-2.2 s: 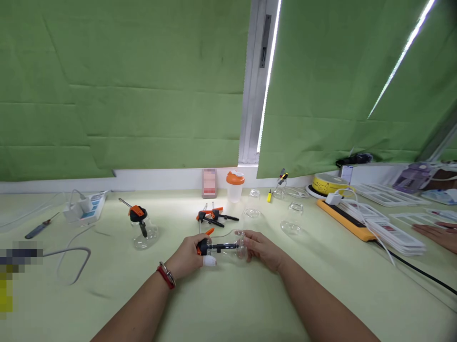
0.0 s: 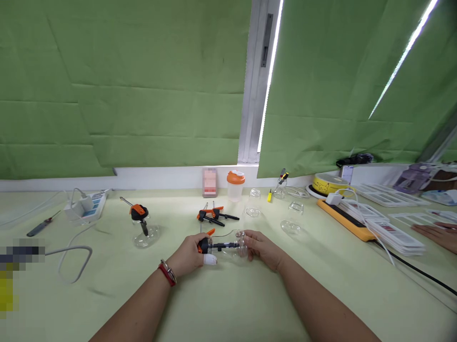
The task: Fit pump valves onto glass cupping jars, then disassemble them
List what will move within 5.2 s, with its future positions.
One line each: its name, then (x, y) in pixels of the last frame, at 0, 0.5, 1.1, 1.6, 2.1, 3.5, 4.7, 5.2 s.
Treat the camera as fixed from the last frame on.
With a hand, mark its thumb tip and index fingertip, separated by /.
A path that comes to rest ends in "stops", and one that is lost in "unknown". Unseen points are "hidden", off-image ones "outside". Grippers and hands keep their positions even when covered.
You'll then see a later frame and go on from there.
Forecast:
left hand: (219, 260)/(211, 249) (218, 256)/(214, 237) (205, 227)/(205, 242) stops
right hand: (243, 237)/(236, 239) (244, 231)/(237, 238) (241, 236)/(236, 236) (241, 233)/(235, 244) (242, 236)/(236, 225) (240, 235)/(233, 240) (239, 243)/(233, 234) (240, 236)/(233, 239)

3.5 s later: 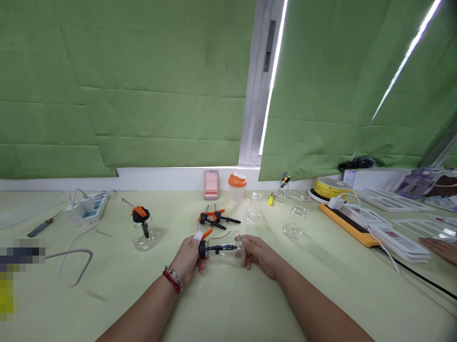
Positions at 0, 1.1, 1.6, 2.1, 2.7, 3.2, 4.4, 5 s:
right hand: (242, 238)/(235, 244) (241, 247)/(234, 237) (242, 240)/(235, 243) (242, 252)/(236, 230) (243, 234)/(234, 242) (242, 255)/(237, 228) (245, 256)/(239, 229) (242, 244)/(235, 245)

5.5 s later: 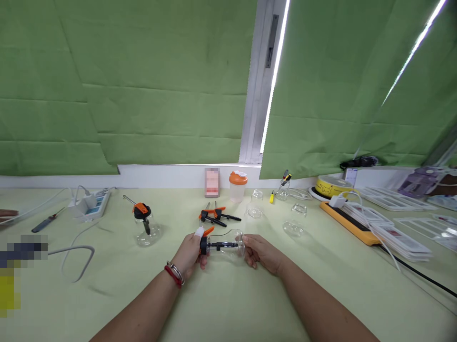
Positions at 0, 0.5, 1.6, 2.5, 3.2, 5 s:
black and orange pump valve: (213, 245) hidden (213, 244) (211, 240) (207, 229) (178, 206)
clear glass jar: (231, 246) (231, 243) (231, 244) (229, 245) (216, 246) (180, 220)
right hand: (243, 237)/(237, 246) (241, 252)/(237, 223) (241, 242)/(235, 229) (241, 242)/(233, 233) (231, 254)/(226, 240) unknown

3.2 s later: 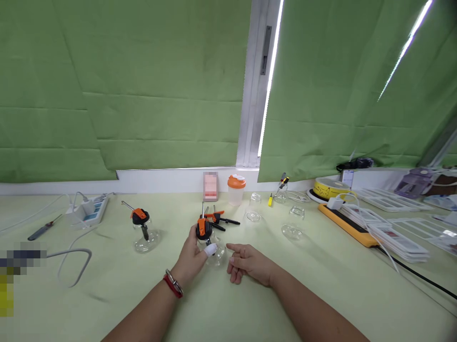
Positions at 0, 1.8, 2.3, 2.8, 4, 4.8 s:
black and orange pump valve: (206, 234) (177, 211) stops
clear glass jar: (214, 251) (178, 225) stops
black and orange pump valve: (214, 224) (214, 224) (214, 224) (214, 224) (213, 223) (214, 246)
left hand: (214, 243)/(208, 225) (260, 329)/(269, 282) (243, 290)/(247, 272) unknown

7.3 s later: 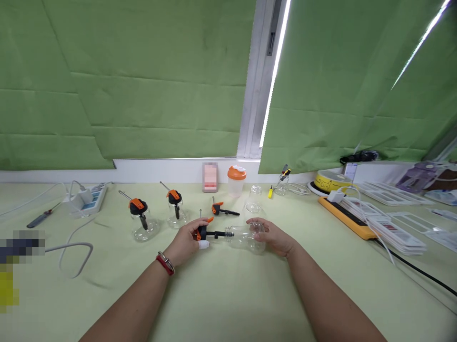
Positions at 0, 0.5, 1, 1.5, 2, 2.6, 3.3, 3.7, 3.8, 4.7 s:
black and orange pump valve: (209, 233) (214, 235) (216, 236) (217, 236) (218, 238) (219, 238) (219, 238) (219, 235) (219, 235) (216, 241)
clear glass jar: (248, 237) (241, 240) (241, 240) (240, 239) (239, 240) (239, 241) (238, 241) (238, 239) (239, 239) (235, 242)
left hand: (211, 244)/(211, 225) (215, 246)/(215, 225) (216, 247)/(217, 226) (217, 247)/(218, 226) (218, 249)/(219, 227) (219, 249)/(221, 227) (220, 250)/(221, 229) (222, 247)/(221, 223) (221, 240)/(220, 224) (211, 223)/(211, 239)
right hand: (255, 237)/(249, 223) (250, 240)/(244, 226) (248, 240)/(243, 225) (247, 241)/(242, 226) (245, 241)/(241, 225) (245, 242)/(240, 226) (244, 243)/(239, 226) (244, 242)/(240, 225) (244, 242)/(240, 225) (240, 250)/(235, 226)

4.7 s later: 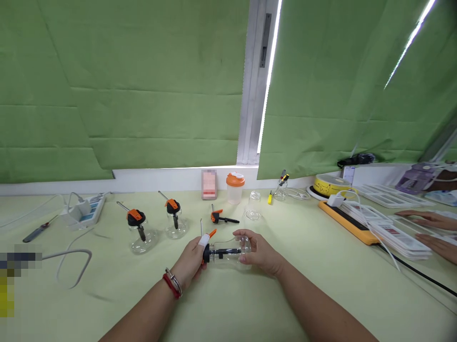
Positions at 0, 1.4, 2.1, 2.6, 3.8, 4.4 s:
right hand: (240, 261)/(235, 235) (241, 248)/(237, 228) (240, 246)/(236, 239) (242, 237)/(235, 242) (242, 265)/(236, 232) (243, 237)/(237, 250)

